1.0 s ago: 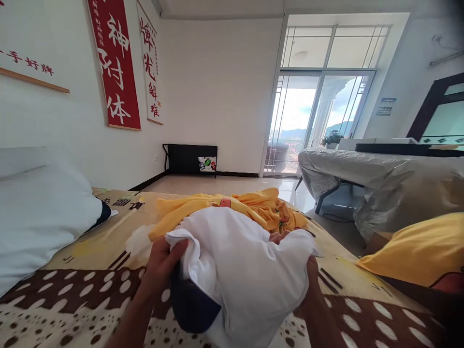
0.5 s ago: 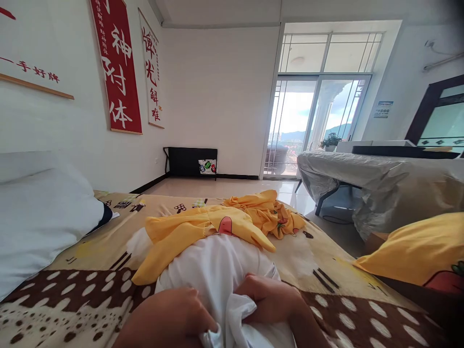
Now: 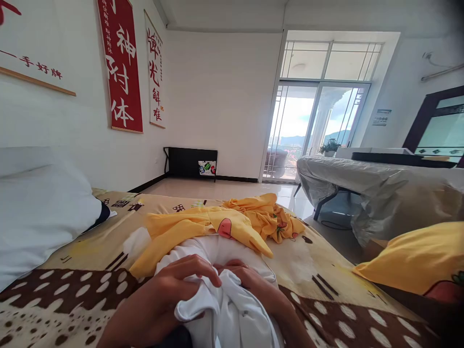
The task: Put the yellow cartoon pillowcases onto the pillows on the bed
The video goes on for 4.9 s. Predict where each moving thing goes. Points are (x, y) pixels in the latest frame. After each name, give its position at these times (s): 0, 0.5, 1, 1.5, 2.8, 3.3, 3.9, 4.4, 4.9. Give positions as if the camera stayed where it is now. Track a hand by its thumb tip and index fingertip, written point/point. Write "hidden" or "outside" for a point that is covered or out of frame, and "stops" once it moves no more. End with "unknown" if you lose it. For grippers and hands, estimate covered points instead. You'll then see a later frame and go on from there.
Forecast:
white pillow with navy corner: (218, 295) (217, 310) (225, 301) (228, 298) (231, 293) (234, 293) (230, 285) (242, 297) (222, 293)
left hand: (203, 304)/(203, 326) (216, 242)/(211, 258) (199, 253)/(205, 258) (216, 276)/(216, 288) (89, 281)/(107, 275) (149, 274)/(150, 285) (135, 219)/(140, 225) (142, 277)/(154, 273) (232, 309)/(234, 324)

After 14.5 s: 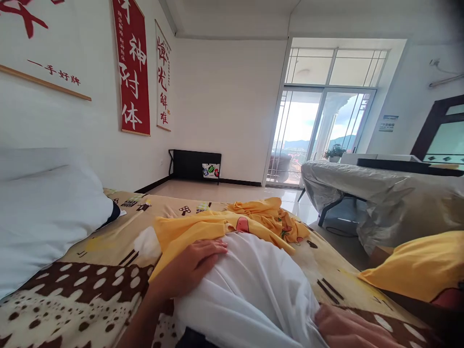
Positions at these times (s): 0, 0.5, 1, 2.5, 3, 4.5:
white pillow with navy corner: (243, 295) (260, 332) outside (245, 345) (252, 327) (263, 340)
yellow cartoon pillowcase: (207, 230) (207, 230) (197, 249) (205, 241) (206, 233) (211, 237)

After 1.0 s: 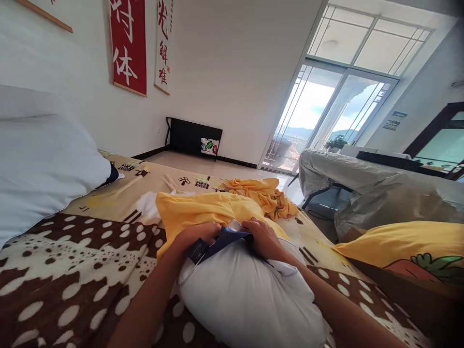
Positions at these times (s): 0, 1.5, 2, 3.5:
white pillow with navy corner: (248, 292) (246, 287) (252, 275) (265, 284)
yellow cartoon pillowcase: (209, 213) (217, 206) (218, 199) (227, 202)
left hand: (223, 235)/(224, 239) (231, 218)/(233, 220) (210, 224)/(212, 221) (236, 221)/(238, 222)
right hand: (246, 234)/(245, 239) (237, 225)/(231, 226) (256, 218)/(246, 220) unknown

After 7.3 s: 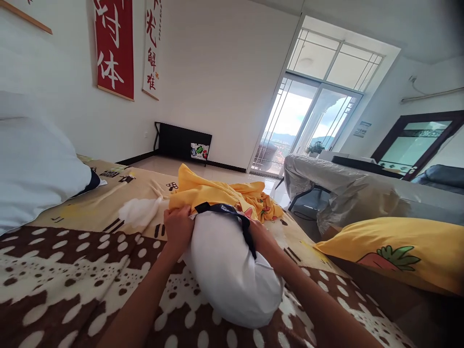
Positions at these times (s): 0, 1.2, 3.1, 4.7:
white pillow with navy corner: (232, 263) (259, 275) (276, 252) (286, 242)
yellow cartoon pillowcase: (207, 195) (211, 197) (227, 196) (216, 196)
left hand: (187, 215)/(191, 217) (194, 218)/(190, 221) (226, 235)/(235, 228) (208, 227)/(215, 220)
right hand: (244, 229)/(238, 225) (226, 254)/(208, 235) (246, 218)/(242, 206) (221, 247)/(217, 229)

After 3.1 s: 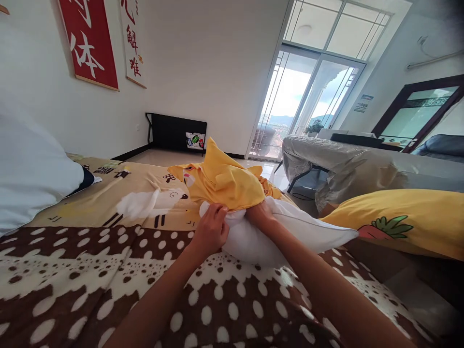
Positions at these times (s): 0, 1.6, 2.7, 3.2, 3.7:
white pillow with navy corner: (272, 232) (282, 222) (262, 224) (240, 233) (217, 243)
yellow cartoon pillowcase: (221, 182) (210, 183) (191, 198) hidden hidden
left hand: (221, 220)/(230, 213) (204, 214)/(210, 207) (208, 224)/(207, 231) unknown
right hand: (243, 203)/(238, 191) (218, 232)/(213, 216) unknown

